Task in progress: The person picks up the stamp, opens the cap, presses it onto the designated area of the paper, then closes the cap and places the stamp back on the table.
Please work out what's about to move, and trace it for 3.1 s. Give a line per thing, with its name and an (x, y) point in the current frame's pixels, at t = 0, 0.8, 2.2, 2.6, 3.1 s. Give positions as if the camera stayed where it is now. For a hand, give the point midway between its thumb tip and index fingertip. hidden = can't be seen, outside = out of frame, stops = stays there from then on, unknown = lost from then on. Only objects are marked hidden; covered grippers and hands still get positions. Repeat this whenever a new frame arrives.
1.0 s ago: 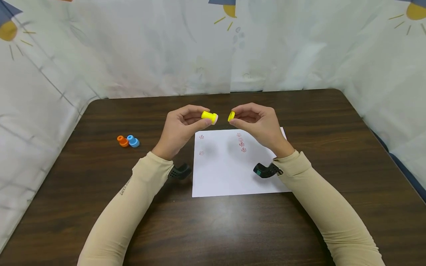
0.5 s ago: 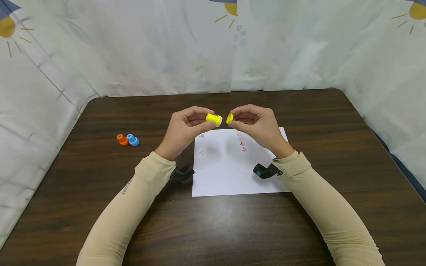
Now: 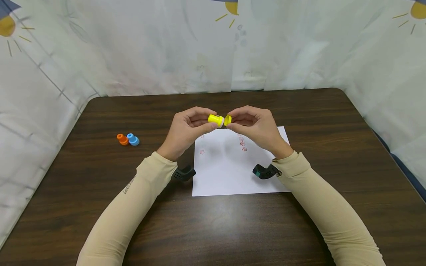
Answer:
yellow stamp cap: (228, 120) (225, 124) (225, 124) (225, 124) (220, 125)
right hand: (223, 122) (219, 125) (218, 126) (218, 127) (213, 127)

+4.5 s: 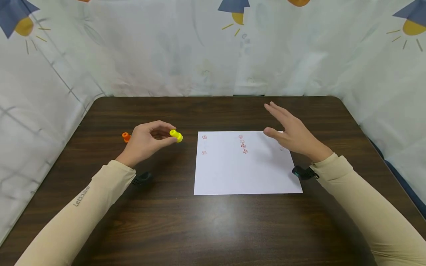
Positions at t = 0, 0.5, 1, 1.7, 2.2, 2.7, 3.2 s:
yellow stamp: (176, 135) (168, 138) (166, 141) (162, 139) (160, 137) stops
yellow stamp cap: (180, 138) (172, 141) (169, 143) (165, 142) (164, 140) stops
left hand: (168, 136) (160, 139) (157, 141) (153, 140) (152, 138) stops
right hand: (258, 117) (270, 129) (276, 138) unknown

